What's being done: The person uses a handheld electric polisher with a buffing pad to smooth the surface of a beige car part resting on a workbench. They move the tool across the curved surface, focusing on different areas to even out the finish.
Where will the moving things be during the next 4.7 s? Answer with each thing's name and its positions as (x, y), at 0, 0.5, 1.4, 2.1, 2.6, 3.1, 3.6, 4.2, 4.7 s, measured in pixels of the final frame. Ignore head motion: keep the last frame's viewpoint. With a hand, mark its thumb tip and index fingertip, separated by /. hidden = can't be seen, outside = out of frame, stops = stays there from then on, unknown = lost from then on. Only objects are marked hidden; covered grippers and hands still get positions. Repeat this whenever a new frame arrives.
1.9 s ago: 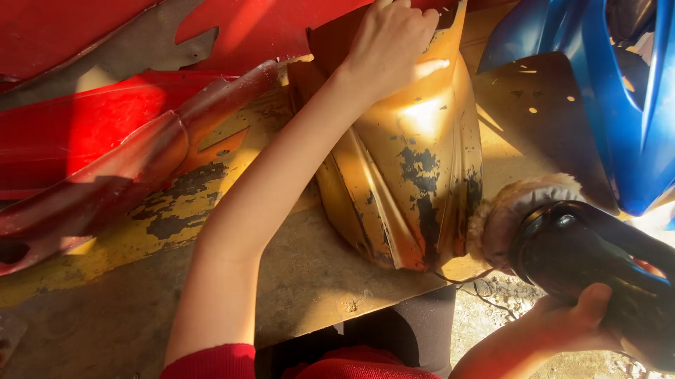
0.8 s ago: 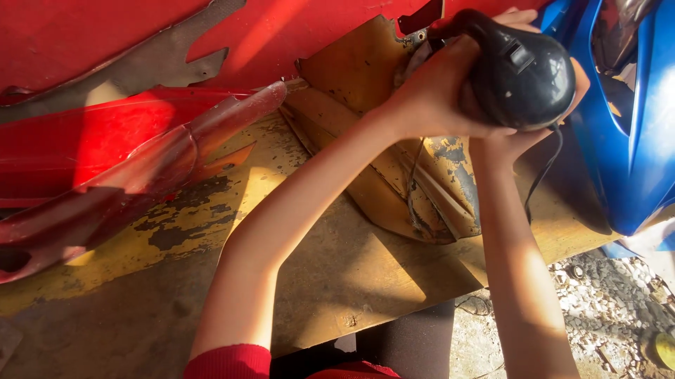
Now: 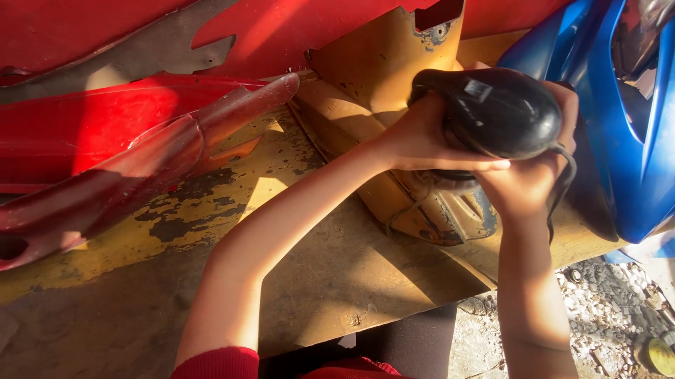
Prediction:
black electric polisher with buffing pad: (490, 118) (394, 119) (422, 178) (476, 204) (497, 238) (506, 250) (424, 196) (335, 175) (319, 188)
left hand: (493, 171)/(503, 102) (422, 164)/(402, 100) (435, 212)/(433, 154) (476, 243)/(481, 173) (481, 269)/(505, 213) (485, 279)/(516, 232) (418, 244)/(431, 180) (354, 206)/(320, 164) (347, 216)/(305, 177)
right hand: (449, 123)/(522, 88) (384, 136)/(416, 87) (395, 209)/(443, 140) (455, 220)/(525, 186) (491, 235)/(537, 242) (532, 241)/(549, 249) (440, 184)/(433, 187) (340, 185)/(335, 165) (331, 216)/(302, 184)

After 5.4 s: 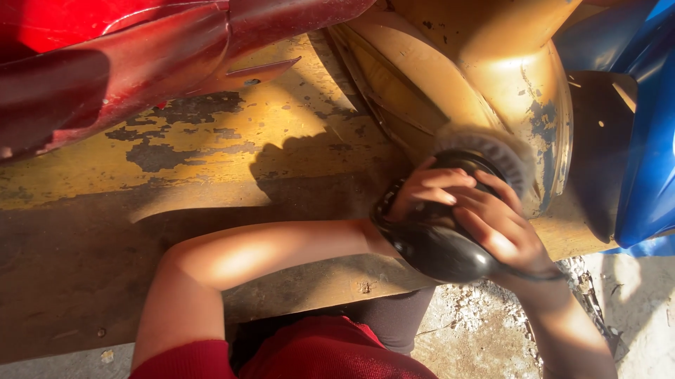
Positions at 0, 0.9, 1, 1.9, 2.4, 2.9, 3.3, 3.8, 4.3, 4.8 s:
black electric polisher with buffing pad: (454, 211) (556, 209) (544, 166) (571, 132) (648, 128) outside (590, 82) (526, 83) (573, 128) (601, 235)
left hand: (453, 235)/(446, 199) (535, 261)/(595, 184) (559, 220)/(586, 130) (548, 191)/(617, 109) (621, 186)/outside (655, 190)/outside (572, 157)/(652, 76) (518, 146)/(552, 46) (548, 190)/(605, 86) (516, 236)/(564, 199)
right hand: (453, 242)/(460, 213) (557, 206)/(594, 184) (539, 176)/(582, 139) (532, 139)/(600, 115) (596, 123)/outside (618, 140)/outside (577, 84)/(634, 79) (503, 92)/(568, 66) (528, 167)/(627, 94) (554, 239)/outside

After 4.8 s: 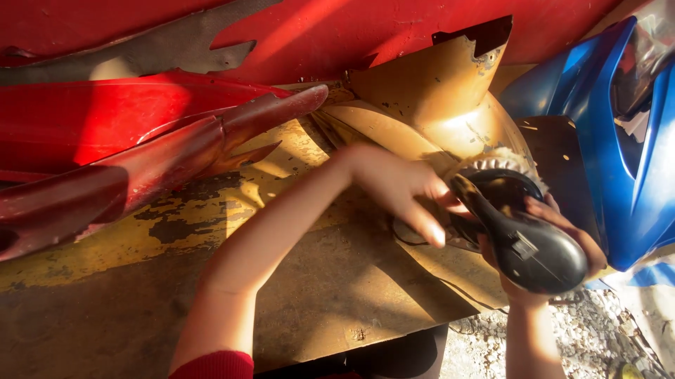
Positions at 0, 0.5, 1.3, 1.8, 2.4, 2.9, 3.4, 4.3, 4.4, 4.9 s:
black electric polisher with buffing pad: (517, 226) (562, 309) (487, 264) (463, 219) (497, 238) (421, 236) (366, 240) (326, 237) (321, 237) (270, 244)
beige-gold vehicle fender with chipped paint: (438, 126) (453, 144) (432, 164) stops
left hand: (437, 235)/(475, 201) (421, 102)/(412, 67) (480, 349)/(498, 300) (479, 270)/(500, 222) (517, 291)/(546, 238) (436, 289)/(447, 245) (389, 283)/(378, 244) (350, 272)/(327, 230) (351, 274)/(323, 228) (304, 277)/(264, 229)
right hand: (485, 238)/(573, 233) (566, 320)/(606, 313) (528, 258)/(473, 254) (471, 178)/(491, 175) (533, 249)/(524, 249) (438, 238)/(451, 244) (382, 249)/(394, 249) (331, 255)/(339, 235) (323, 253)/(330, 229) (269, 278)/(262, 230)

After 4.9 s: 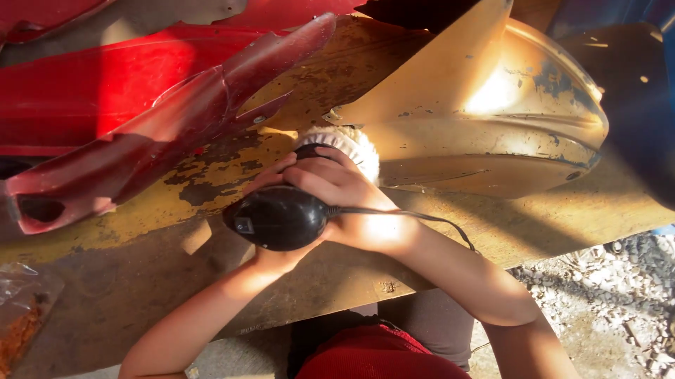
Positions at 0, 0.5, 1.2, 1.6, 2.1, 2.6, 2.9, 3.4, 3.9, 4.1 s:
black electric polisher with buffing pad: (297, 198) (489, 223) (454, 209) (457, 213) (466, 207) (492, 212) (555, 225) (547, 220) (581, 218) (613, 217)
left hand: (336, 231)/(290, 182) (480, 285)/(506, 210) (453, 260)/(473, 193) (470, 257)/(488, 201) (478, 234)/(490, 196) (507, 247)/(536, 206) (556, 271)/(608, 217) (566, 264)/(616, 199) (609, 270)/(667, 209) (631, 276)/outside
right hand: (298, 233)/(287, 183) (519, 214)/(513, 215) (472, 191)/(478, 197) (455, 207)/(461, 197) (480, 230)/(498, 211) (509, 225)/(523, 212) (560, 231)/(576, 224) (548, 214)/(577, 208) (563, 207)/(617, 213) (588, 213)/(643, 210)

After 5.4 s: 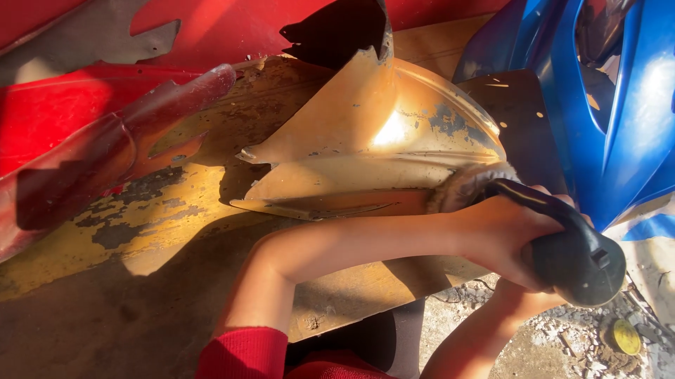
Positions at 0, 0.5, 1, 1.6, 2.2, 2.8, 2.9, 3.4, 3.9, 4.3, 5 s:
black electric polisher with buffing pad: (543, 240) (531, 235) (494, 237) (405, 233) (328, 241) (300, 241) (298, 242) (284, 231) (290, 237) (314, 250) (337, 254)
left hand: (552, 289)/(586, 238) (537, 290)/(569, 235) (485, 295)/(512, 241) (401, 281)/(411, 224) (334, 292)/(340, 234) (306, 290)/(305, 242) (307, 286)/(304, 246) (290, 252)/(283, 246) (288, 263)/(285, 260) (314, 271)/(311, 272) (331, 278)/(328, 284)
right hand: (549, 228)/(563, 211) (530, 228)/(557, 212) (520, 234)/(541, 226) (409, 215)/(465, 226) (342, 234)/(376, 222) (338, 225)/(340, 229) (328, 242)/(336, 247) (304, 248)/(304, 252) (300, 267)/(298, 269) (318, 281)/(315, 287) (333, 283)/(336, 293)

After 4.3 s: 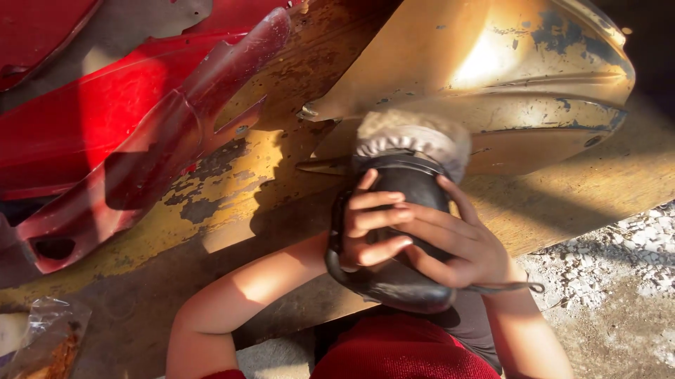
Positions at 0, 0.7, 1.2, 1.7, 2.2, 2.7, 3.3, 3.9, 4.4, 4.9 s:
black electric polisher with buffing pad: (399, 216) (427, 219) (444, 213) (465, 209) (488, 206) (541, 204) (573, 194) (619, 193) (667, 183) (588, 198)
left hand: (399, 238)/(399, 240) (420, 244)/(421, 252) (446, 243)/(450, 252) (472, 236)/(478, 248) (497, 233)/(507, 247) (571, 258)/(593, 243) (578, 273)/(626, 246) (599, 273)/(672, 248) (638, 265)/outside (561, 273)/(617, 249)
right hand: (406, 248)/(406, 256) (425, 250)/(431, 262) (444, 249)/(454, 257) (465, 246)/(474, 254) (485, 245)/(502, 250) (581, 219)/(573, 190) (628, 222)/(639, 221) (672, 215)/outside outside (653, 235)/(661, 224)

